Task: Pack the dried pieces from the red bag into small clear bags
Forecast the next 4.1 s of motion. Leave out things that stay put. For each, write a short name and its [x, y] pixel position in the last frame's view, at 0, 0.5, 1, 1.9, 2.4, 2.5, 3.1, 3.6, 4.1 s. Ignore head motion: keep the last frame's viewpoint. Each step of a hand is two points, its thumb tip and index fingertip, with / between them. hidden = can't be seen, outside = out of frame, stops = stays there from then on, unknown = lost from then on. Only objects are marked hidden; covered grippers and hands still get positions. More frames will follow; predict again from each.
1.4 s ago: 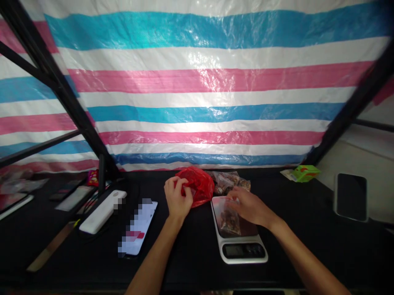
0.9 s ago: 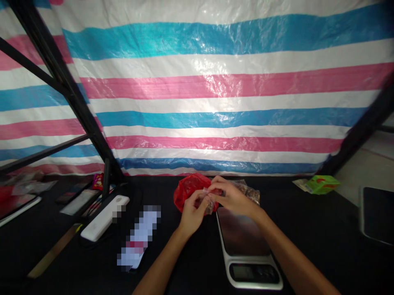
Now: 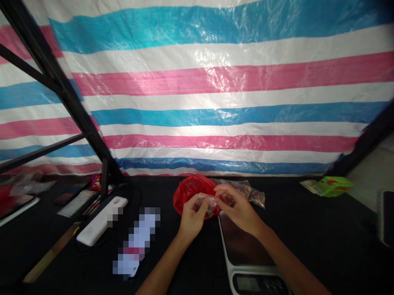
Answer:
red plastic bag: [192, 190] [192, 190] [192, 190] [192, 190] [192, 190] [192, 190] [203, 197] [203, 199] [197, 200]
small clear zip bag: [211, 205] [212, 206] [213, 209] [209, 208] [229, 192] [235, 190] [237, 196] stops
small clear plastic cup: hidden hidden hidden hidden hidden hidden [202, 208] [213, 206] [225, 203]
left hand: [210, 198]/[212, 200] [213, 201]/[216, 202] [212, 202]/[215, 204] [208, 200]/[211, 202] [193, 194]/[198, 195] [184, 190]/[186, 188] [196, 197]/[190, 187] [197, 199]/[196, 189] [188, 193]/[189, 189]
right hand: [216, 198]/[213, 190] [215, 200]/[213, 190] [215, 201]/[212, 189] [214, 200]/[212, 188] [238, 181]/[237, 175] [246, 177]/[246, 171] [217, 202]/[211, 203] [205, 223]/[205, 221] [219, 207]/[219, 205]

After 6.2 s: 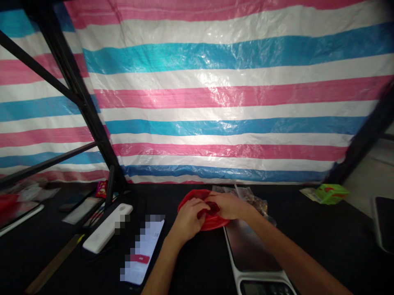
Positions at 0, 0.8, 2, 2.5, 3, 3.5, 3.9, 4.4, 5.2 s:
red plastic bag: [204, 208] [205, 208] [187, 209] stops
small clear zip bag: [244, 196] [244, 196] [219, 199] [219, 201] [222, 200] [218, 204] [210, 197] [199, 198] [199, 195]
left hand: [203, 215]/[212, 209] [201, 206]/[207, 203] [216, 202]/[218, 203] [219, 203]/[222, 200] [220, 204]/[221, 202] [213, 198]/[214, 203] [198, 195]/[200, 196] [201, 208]/[199, 182] [195, 206]/[194, 180]
right hand: [216, 212]/[204, 206] [237, 185]/[233, 181] [218, 202]/[216, 190] [219, 207]/[214, 194] [220, 208]/[213, 193] [224, 200]/[220, 188] [218, 202]/[216, 189] [206, 201]/[195, 187] [204, 195]/[192, 189]

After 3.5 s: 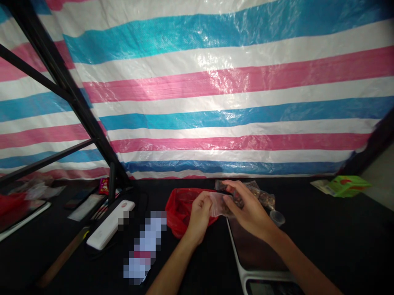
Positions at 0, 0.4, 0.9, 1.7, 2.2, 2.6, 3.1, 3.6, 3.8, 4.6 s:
small clear zip bag: [220, 204] [212, 195] [200, 196] [200, 193] [197, 193] [198, 190] [215, 181] [296, 212] stops
small clear zip bag: [267, 199] [267, 199] [267, 199] [267, 199] [267, 199] [267, 199] [267, 199] [267, 199] [267, 199] [225, 199]
left hand: [215, 195]/[217, 200] [199, 191]/[202, 193] [204, 204]/[200, 178] [198, 202]/[196, 176] [199, 201]/[193, 175] [194, 201]/[195, 176] [208, 199]/[204, 180] [217, 210]/[225, 197] [218, 211]/[227, 203] [216, 196]/[219, 203]
right hand: [227, 196]/[223, 184] [221, 199]/[219, 184] [208, 198]/[197, 183] [206, 192]/[194, 185] [204, 188]/[194, 181] [206, 186]/[196, 181] [230, 179]/[224, 172] [312, 213]/[310, 206] [276, 198]/[272, 192] [234, 193]/[225, 189]

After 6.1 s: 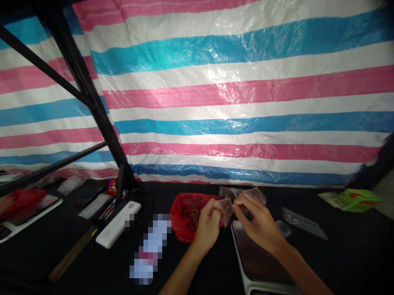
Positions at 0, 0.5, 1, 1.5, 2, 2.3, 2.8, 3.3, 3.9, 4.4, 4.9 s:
small clear zip bag: [225, 210] [213, 199] [205, 205] [203, 200] [207, 198] [206, 197] [290, 200] [290, 208] stops
small clear zip bag: hidden hidden hidden hidden hidden hidden [245, 210] [245, 210] [242, 199] [229, 210] [231, 213]
left hand: [221, 207]/[220, 214] [200, 195]/[206, 198] [213, 208]/[203, 186] [206, 202]/[201, 186] [209, 200]/[203, 188] [207, 201]/[204, 187] [202, 204]/[199, 192] [205, 206]/[202, 196] [220, 214]/[227, 214] [230, 209]/[226, 218] [233, 212]/[230, 220]
right hand: [235, 207]/[234, 209] [224, 204]/[219, 193] [211, 202]/[201, 201] [212, 197]/[205, 195] [214, 195]/[206, 192] [213, 194]/[204, 192] [300, 201]/[295, 193] [285, 200]/[279, 196] [242, 199]/[242, 204] [225, 218]/[230, 224] [228, 218]/[232, 224]

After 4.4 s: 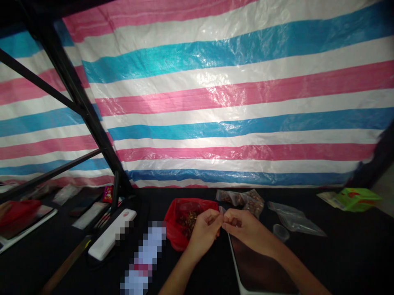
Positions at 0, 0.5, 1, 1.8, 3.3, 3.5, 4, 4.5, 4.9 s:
small clear zip bag: [223, 216] [225, 218] [224, 219] [205, 207] [281, 198] [279, 197] [276, 196] [272, 194] [272, 194]
small clear zip bag: [254, 201] [254, 201] [254, 201] [254, 201] [254, 201] [254, 201] [243, 200] [217, 209] [212, 214]
left hand: [225, 214]/[221, 223] [228, 217]/[226, 225] [222, 217]/[219, 227] [204, 215]/[203, 192] [202, 207]/[204, 193] [202, 207]/[204, 194] [206, 208]/[210, 200] [213, 205]/[215, 216] [211, 205]/[210, 217]
right hand: [220, 224]/[226, 230] [223, 223]/[228, 229] [230, 215]/[232, 222] [208, 211]/[200, 200] [291, 196]/[284, 191] [270, 197]/[264, 192] [248, 196]/[251, 196] [225, 196]/[225, 197] [213, 205]/[219, 211]

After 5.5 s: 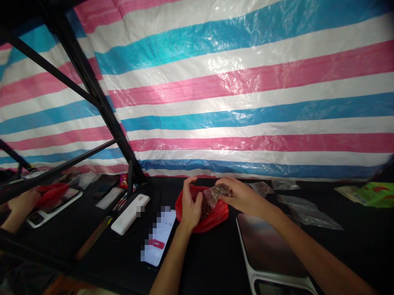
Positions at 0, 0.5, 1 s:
small clear zip bag: [214, 195] [210, 189] [207, 189]
left hand: [201, 193]/[199, 182] [211, 199]/[208, 181] [211, 198]/[207, 179]
right hand: [220, 196]/[215, 189] [220, 189]/[210, 180] [218, 187]/[209, 181]

